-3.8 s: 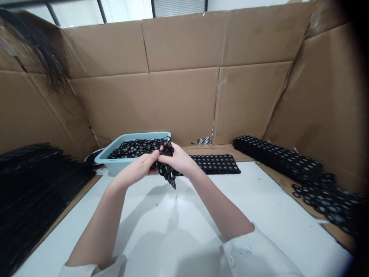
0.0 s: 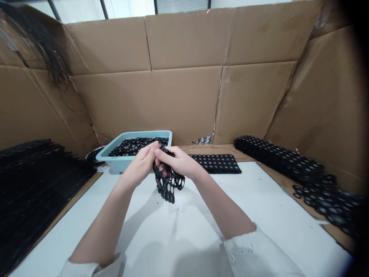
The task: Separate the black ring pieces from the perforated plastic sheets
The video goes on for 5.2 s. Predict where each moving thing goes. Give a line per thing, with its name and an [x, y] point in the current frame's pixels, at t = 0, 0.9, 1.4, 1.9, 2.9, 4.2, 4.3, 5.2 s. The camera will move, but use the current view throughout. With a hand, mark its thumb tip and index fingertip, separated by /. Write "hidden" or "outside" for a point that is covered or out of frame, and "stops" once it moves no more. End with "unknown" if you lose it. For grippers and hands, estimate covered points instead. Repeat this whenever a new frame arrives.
black perforated ring sheet: [167, 175] [161, 161] [161, 165] [165, 171] [177, 165] [181, 206] [181, 208] [179, 211]
handful of small black rings: hidden hidden hidden hidden [109, 146] [137, 177] hidden hidden
left hand: [161, 144]/[160, 159] [149, 143]/[143, 155] [159, 151]/[152, 159] [160, 154]/[158, 160] [107, 129]/[114, 142] [141, 172]/[143, 182] [147, 175]/[146, 186] [174, 203]/[171, 202]
right hand: [154, 152]/[159, 165] [174, 140]/[166, 152] [174, 142]/[173, 151] [159, 155]/[168, 155] [172, 144]/[173, 154] [173, 191]/[176, 195] [172, 188]/[175, 192] [170, 193]/[170, 195]

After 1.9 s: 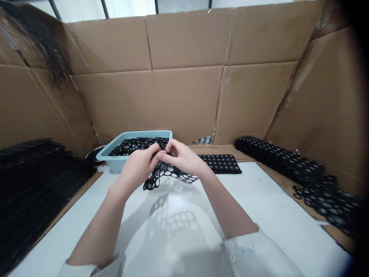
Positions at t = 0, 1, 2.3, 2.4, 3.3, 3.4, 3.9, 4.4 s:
black perforated ring sheet: [165, 171] [178, 165] [181, 206] [181, 208] [179, 210] stops
handful of small black rings: hidden [109, 146] [138, 177] hidden hidden hidden hidden hidden
left hand: [160, 154]/[158, 160] [107, 129]/[115, 141] [141, 171]/[143, 181] [147, 175]/[146, 186] [173, 203]/[171, 202] [175, 206]/[172, 202] [168, 195]/[166, 205] [166, 199]/[166, 205]
right hand: [159, 155]/[168, 155] [172, 144]/[173, 154] [173, 191]/[176, 195] [172, 188]/[175, 191] [170, 193]/[170, 194] [170, 193]/[170, 194] [166, 210]/[168, 206] [168, 197]/[168, 204]

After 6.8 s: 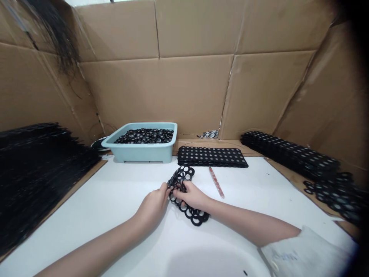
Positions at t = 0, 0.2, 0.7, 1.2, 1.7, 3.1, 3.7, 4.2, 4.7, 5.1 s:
black perforated ring sheet: [185, 198] [185, 198] [185, 198] [179, 199] [178, 199] [176, 205] [175, 205] [174, 206] [173, 206] [172, 210]
handful of small black rings: hidden hidden [156, 186] [156, 187] [157, 188] hidden hidden hidden [158, 195] [159, 195]
left hand: [168, 191]/[167, 197] [170, 190]/[168, 198] [160, 180]/[158, 188] [165, 190]/[165, 196] [163, 187]/[162, 195] [168, 191]/[170, 203] [167, 189]/[171, 199] [169, 191]/[169, 205] [160, 185]/[163, 196] [167, 189]/[165, 201]
right hand: [172, 192]/[172, 193] [171, 191]/[171, 192] [172, 193]/[180, 196] [168, 196]/[168, 198] [171, 193]/[170, 203] [173, 203]/[171, 206] [170, 202]/[171, 207] [167, 201]/[168, 212] [169, 207]/[165, 218] [167, 205]/[164, 219]

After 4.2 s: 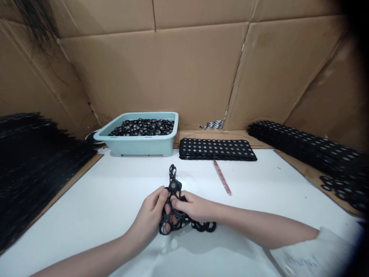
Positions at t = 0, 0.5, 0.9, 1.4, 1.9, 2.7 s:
left hand: [169, 189]/[170, 204] [159, 182]/[163, 193] [168, 187]/[166, 199] [167, 190]/[171, 198] [172, 192]/[173, 195] [168, 190]/[172, 198]
right hand: [167, 200]/[169, 213] [170, 207]/[165, 220] [167, 205]/[164, 221] [170, 203]/[165, 213] [172, 204]/[167, 213] [173, 205]/[169, 215]

